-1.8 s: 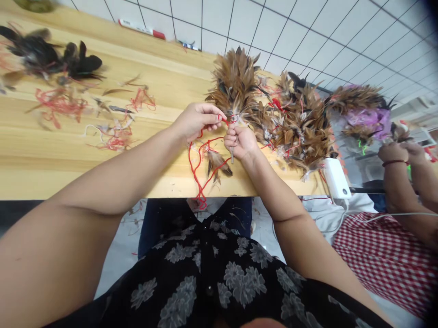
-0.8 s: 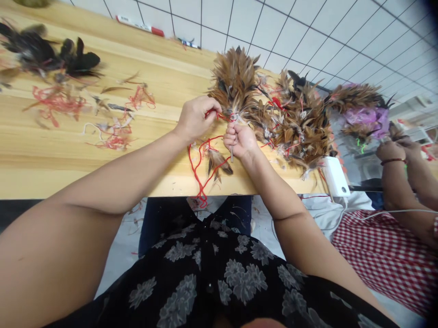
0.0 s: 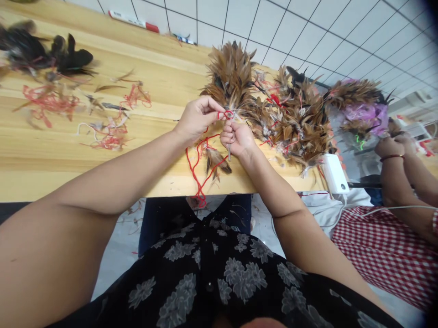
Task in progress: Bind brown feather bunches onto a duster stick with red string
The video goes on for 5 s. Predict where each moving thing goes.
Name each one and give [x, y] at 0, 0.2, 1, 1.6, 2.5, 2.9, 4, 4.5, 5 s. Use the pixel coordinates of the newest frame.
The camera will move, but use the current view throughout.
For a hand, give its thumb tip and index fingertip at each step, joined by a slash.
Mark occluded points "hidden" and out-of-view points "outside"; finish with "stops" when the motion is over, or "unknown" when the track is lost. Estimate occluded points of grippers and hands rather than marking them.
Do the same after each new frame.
brown feather duster: [231, 84] [229, 82] [201, 89] [204, 87] stops
left hand: [223, 117]/[219, 112] [224, 114]/[217, 110] [218, 116]/[215, 114] [215, 121]/[216, 118] [217, 120]/[217, 118] [220, 115]/[217, 114] [219, 125]/[221, 119] [223, 126]/[220, 122] [221, 119]/[216, 116]
right hand: [224, 124]/[230, 123] [224, 125]/[229, 124] [219, 127]/[216, 134] [219, 121]/[218, 122] [219, 123]/[218, 123] [224, 118]/[224, 124] [226, 113]/[226, 122] [219, 110]/[221, 117] [212, 117]/[219, 120]

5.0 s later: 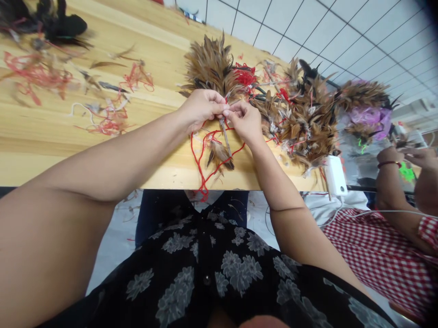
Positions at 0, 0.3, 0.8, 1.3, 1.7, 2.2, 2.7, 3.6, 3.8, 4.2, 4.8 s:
right hand: [219, 108]/[226, 112] [222, 112]/[226, 114] [222, 109]/[227, 111] [227, 107]/[228, 110] [229, 110]/[227, 113] [224, 109]/[228, 113] [226, 106]/[229, 110] [226, 105]/[230, 113] [224, 106]/[229, 113] [224, 106]/[228, 113] [240, 121]/[235, 123]

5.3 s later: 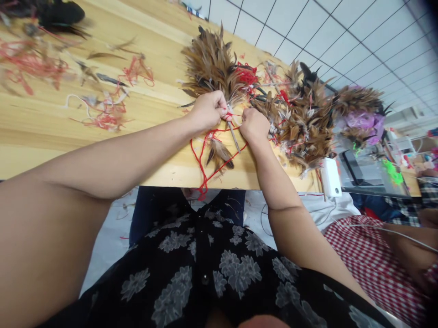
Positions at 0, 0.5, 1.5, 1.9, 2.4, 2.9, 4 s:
brown feather duster: [211, 67] [211, 67] [215, 69] [221, 47] [208, 58] [205, 60] [204, 66]
right hand: [246, 121]/[241, 120] [227, 117]/[232, 126] [242, 119]/[242, 118] [247, 111]/[246, 109] [253, 110]/[247, 110] [255, 108]/[249, 110] [229, 111]/[231, 119]

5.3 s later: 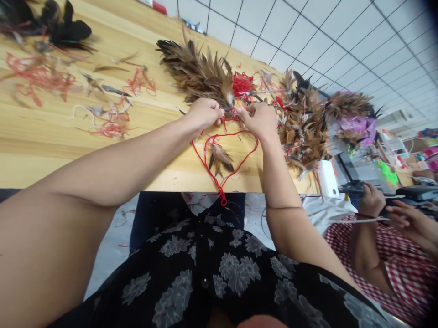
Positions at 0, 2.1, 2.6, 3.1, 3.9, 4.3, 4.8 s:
brown feather duster: [204, 75] [234, 6] [297, 52] [428, 36] outside [245, 22] [230, 30]
long red string: [207, 167] hidden hidden [143, 89] stops
right hand: [238, 106]/[246, 113] [281, 124]/[269, 132] [310, 115]/[304, 126] [362, 93]/[340, 129] [237, 84]/[248, 114] [240, 89]/[240, 110] [235, 84]/[231, 112]

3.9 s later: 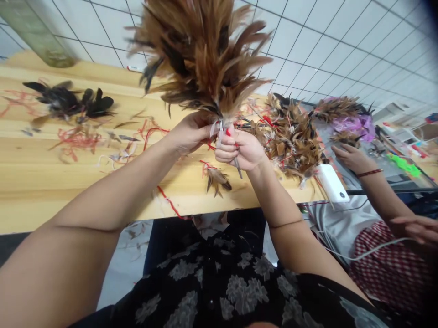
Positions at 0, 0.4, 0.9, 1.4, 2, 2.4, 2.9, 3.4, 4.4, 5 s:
brown feather duster: [205, 56] [217, 77] [206, 85] [220, 86] [199, 85] [182, 72] [232, 65] [224, 82] [223, 81] [220, 78]
left hand: [225, 129]/[217, 132] [233, 131]/[221, 135] [222, 120]/[211, 132] [223, 125]/[211, 129] [227, 136]/[222, 140] [221, 131]/[214, 142] [227, 132]/[223, 136] [226, 134]/[223, 139] [228, 135]/[221, 133] [227, 134]/[219, 133]
right hand: [219, 118]/[232, 139] [224, 119]/[227, 135] [218, 118]/[219, 139] [216, 128]/[223, 140] [226, 128]/[223, 136] [220, 137]/[218, 140] [223, 132]/[221, 141] unknown

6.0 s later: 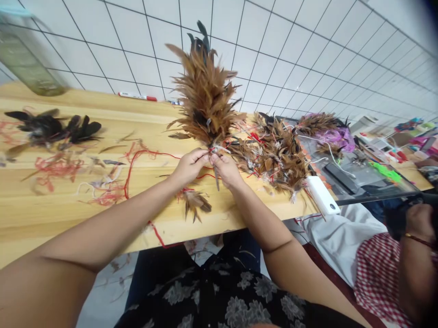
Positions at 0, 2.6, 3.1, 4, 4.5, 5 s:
brown feather duster: [204, 98] hidden [201, 111] [197, 115] [224, 106] [206, 105]
left hand: [211, 157]/[214, 157] [227, 121]/[233, 115] [210, 154]/[212, 153] [203, 152]/[207, 152] [209, 136]/[203, 131] [221, 147]/[216, 147]

